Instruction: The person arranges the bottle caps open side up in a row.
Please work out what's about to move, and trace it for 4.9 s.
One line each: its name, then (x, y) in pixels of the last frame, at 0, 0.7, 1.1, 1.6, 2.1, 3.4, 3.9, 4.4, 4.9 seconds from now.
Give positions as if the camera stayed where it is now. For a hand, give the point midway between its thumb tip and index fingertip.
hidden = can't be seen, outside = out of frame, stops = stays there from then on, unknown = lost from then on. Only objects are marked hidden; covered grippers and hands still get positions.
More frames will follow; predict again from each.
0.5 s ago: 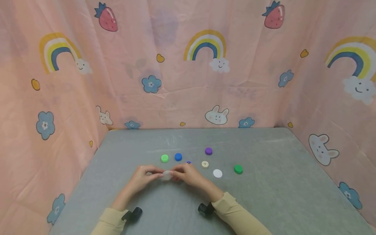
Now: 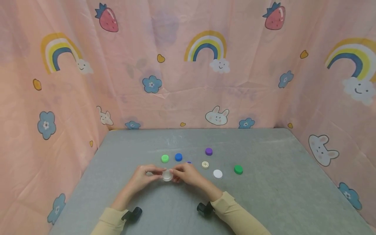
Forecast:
white bottle cap: (167, 176) (166, 176) (162, 174) (161, 174) (159, 177) (149, 186) (147, 188) stops
left hand: (170, 173) (169, 174) (165, 173) (164, 174) (162, 175) (153, 184) (150, 185) stops
right hand: (175, 172) (173, 172) (171, 173) (169, 174) (167, 177) (160, 185) (158, 188) stops

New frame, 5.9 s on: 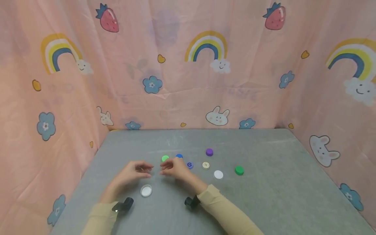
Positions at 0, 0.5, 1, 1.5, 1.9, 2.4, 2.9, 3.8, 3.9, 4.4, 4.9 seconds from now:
light green bottle cap: (165, 159) (165, 159) (165, 159) (165, 159) (165, 160) (165, 159) (165, 159) (168, 166) (169, 166) (169, 173) (169, 177)
left hand: (158, 170) (163, 161) (167, 157) (170, 159) (170, 160) (170, 159) (169, 159) (172, 165) (172, 166) (173, 172) (173, 177)
right hand: (166, 168) (171, 160) (174, 159) (173, 160) (173, 161) (173, 161) (173, 160) (176, 166) (176, 166) (176, 172) (176, 177)

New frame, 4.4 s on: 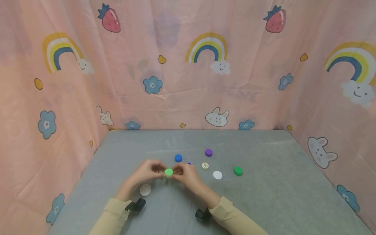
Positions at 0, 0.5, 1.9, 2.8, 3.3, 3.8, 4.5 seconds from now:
light green bottle cap: (169, 172) (168, 176) (168, 177) (168, 179) (166, 178) (165, 177) (164, 182)
left hand: (173, 172) (172, 176) (171, 177) (171, 177) (170, 177) (168, 177) (168, 181)
right hand: (176, 172) (176, 176) (175, 174) (174, 175) (173, 176) (172, 178) (171, 183)

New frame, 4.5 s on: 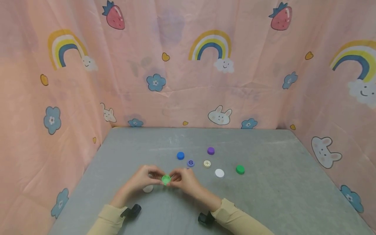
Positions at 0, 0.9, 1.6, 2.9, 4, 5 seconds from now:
light green bottle cap: (166, 180) (165, 185) (164, 187) stops
left hand: (170, 179) (170, 183) (169, 186) (172, 173) (181, 153) (184, 154)
right hand: (174, 180) (173, 185) (172, 187) (178, 170) (187, 152) (186, 155)

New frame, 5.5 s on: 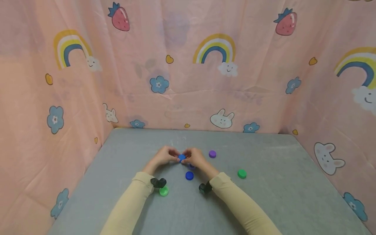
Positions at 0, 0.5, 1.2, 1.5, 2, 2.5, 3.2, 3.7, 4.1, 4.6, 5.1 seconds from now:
medium blue bottle cap: (182, 157) (183, 157) (184, 158) (183, 161) (182, 168) (181, 174) (179, 174) (179, 175) (180, 177) (178, 178) (177, 176)
left hand: (185, 157) (186, 156) (186, 158) (186, 161) (185, 168) (185, 174) (183, 174) stops
right hand: (188, 158) (188, 157) (189, 159) (188, 161) (187, 168) (187, 174) (186, 172) (186, 173) stops

